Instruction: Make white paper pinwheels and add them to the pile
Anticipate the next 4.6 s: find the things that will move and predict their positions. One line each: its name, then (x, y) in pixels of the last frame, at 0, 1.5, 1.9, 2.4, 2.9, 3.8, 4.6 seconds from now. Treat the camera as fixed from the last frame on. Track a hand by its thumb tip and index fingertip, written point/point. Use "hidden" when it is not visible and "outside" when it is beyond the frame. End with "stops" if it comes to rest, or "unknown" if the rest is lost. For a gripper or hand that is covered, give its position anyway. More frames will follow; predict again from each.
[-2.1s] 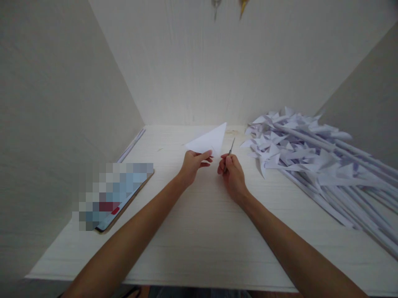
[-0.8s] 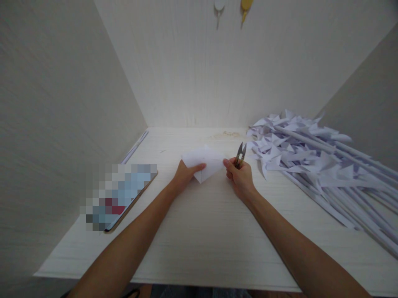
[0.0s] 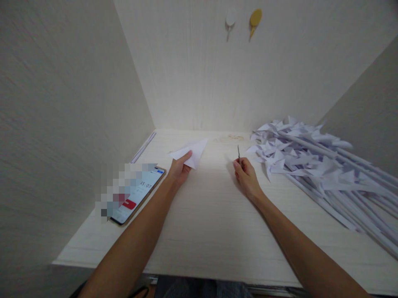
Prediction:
white paper sheet: (192, 152) (207, 160) (207, 161) (209, 160) (197, 156) stops
small metal thread snips: (239, 159) (234, 166) (236, 167) (235, 167) (226, 167) (213, 168) (215, 170)
left hand: (192, 152)/(191, 148) (217, 165)/(215, 168) (218, 166)/(215, 167) (217, 166)/(213, 167) (208, 158)/(204, 159) (208, 158)/(205, 156) (205, 156)/(203, 155)
right hand: (231, 163)/(234, 166) (217, 168)/(217, 174) (217, 169)/(217, 174) (216, 170)/(220, 175) (227, 161)/(217, 170) (213, 170)/(216, 184) (214, 169)/(217, 185)

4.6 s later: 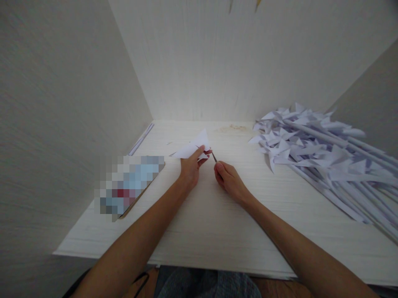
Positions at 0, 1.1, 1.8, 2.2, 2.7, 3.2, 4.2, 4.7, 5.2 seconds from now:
white paper sheet: (195, 146) (221, 144) (218, 145) (210, 142) (195, 141) (206, 141) (209, 142) (213, 143) (192, 137)
small metal thread snips: (216, 161) (248, 151) (256, 149) (228, 159) (232, 161) (234, 157) (234, 156) (235, 156) (213, 162)
left hand: (205, 146)/(203, 145) (207, 149)/(205, 150) (219, 157)/(216, 151) (219, 153)/(214, 151) (206, 148)/(201, 146) (218, 153)/(213, 151) (221, 154)/(217, 150) (222, 157)/(218, 152) (203, 145)/(199, 144)
right hand: (214, 160)/(218, 177) (230, 154)/(235, 157) (238, 149)/(243, 153) (213, 162)/(223, 173) (215, 164)/(215, 168) (215, 163)/(216, 165) (215, 162)/(224, 165) (216, 162)/(226, 168) (211, 163)/(213, 175)

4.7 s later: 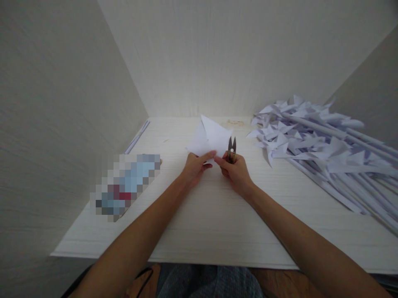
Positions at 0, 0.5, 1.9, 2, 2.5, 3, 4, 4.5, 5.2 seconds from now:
white paper sheet: (209, 139) (188, 134) (191, 134) (191, 134) (203, 136) (212, 151) (208, 145) stops
small metal thread snips: (232, 151) (210, 158) (211, 156) (211, 156) (229, 153) (252, 146) (228, 154) stops
left hand: (218, 153)/(215, 148) (199, 141)/(195, 140) (204, 143)/(201, 144) (204, 143)/(200, 143) (215, 147)/(210, 145) (216, 149)/(212, 148) (215, 149)/(207, 147) (217, 151)/(210, 150) (216, 150)/(210, 147)
right hand: (213, 158)/(224, 164) (208, 159)/(210, 171) (211, 158)/(216, 174) (210, 158)/(217, 174) (211, 158)/(215, 161) (232, 144)/(237, 150) (213, 160)/(213, 160) (212, 157)/(217, 161) (213, 157)/(217, 162)

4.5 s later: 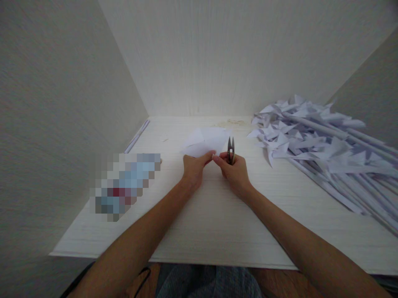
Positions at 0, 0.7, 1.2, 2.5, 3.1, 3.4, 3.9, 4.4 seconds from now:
white paper sheet: (206, 142) (206, 143) (192, 138) (194, 138) (211, 145) (215, 139) (220, 140) (213, 140)
small metal thread snips: (231, 152) (229, 151) (219, 157) (211, 156) (232, 150) (243, 146) (240, 147) (237, 147)
left hand: (217, 151)/(210, 150) (216, 150)/(211, 147) (201, 141)/(197, 140) (202, 141)/(199, 141) (197, 137)/(201, 142) (207, 142)/(204, 146) (220, 151)/(218, 152) (221, 153)/(216, 150)
right hand: (212, 157)/(217, 161) (214, 157)/(218, 162) (216, 151)/(214, 164) (211, 157)/(214, 172) (215, 157)/(221, 160) (226, 149)/(232, 153) (225, 148)/(234, 160) (225, 148)/(232, 160)

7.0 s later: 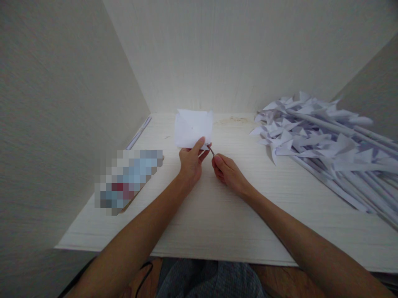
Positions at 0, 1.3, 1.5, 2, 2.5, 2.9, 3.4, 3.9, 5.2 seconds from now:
white paper sheet: (193, 129) (195, 131) (190, 129) (176, 128) (178, 128) (191, 129) (211, 134) (206, 141) (206, 142)
small metal thread snips: (213, 153) (214, 153) (214, 154) (220, 146) (219, 140) (227, 142) stops
left hand: (206, 138)/(202, 138) (207, 140)/(202, 139) (201, 137)/(198, 136) (183, 136)/(182, 134) (185, 136)/(183, 135) (203, 140)/(198, 138) (215, 147)/(211, 147) (203, 139)/(201, 137) (210, 145)/(202, 141)
right hand: (213, 154)/(216, 168) (215, 154)/(218, 170) (215, 154)/(216, 170) (223, 148)/(221, 149) (223, 143)/(220, 144) (214, 144)/(210, 154) (210, 155)/(211, 155) (209, 162)/(210, 162) (206, 162)/(209, 163)

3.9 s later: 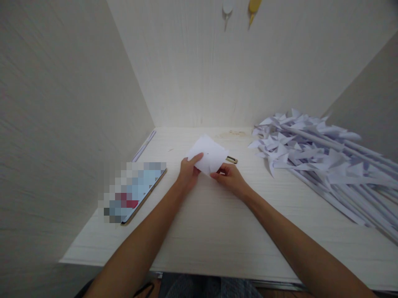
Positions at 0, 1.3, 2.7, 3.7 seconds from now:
left hand: (204, 153)/(203, 151) (211, 159)/(204, 155) (215, 161)/(211, 159) (207, 155)/(203, 154)
right hand: (210, 174)/(211, 174) (207, 175)/(210, 176) (214, 167)/(215, 164) (213, 167)/(216, 167)

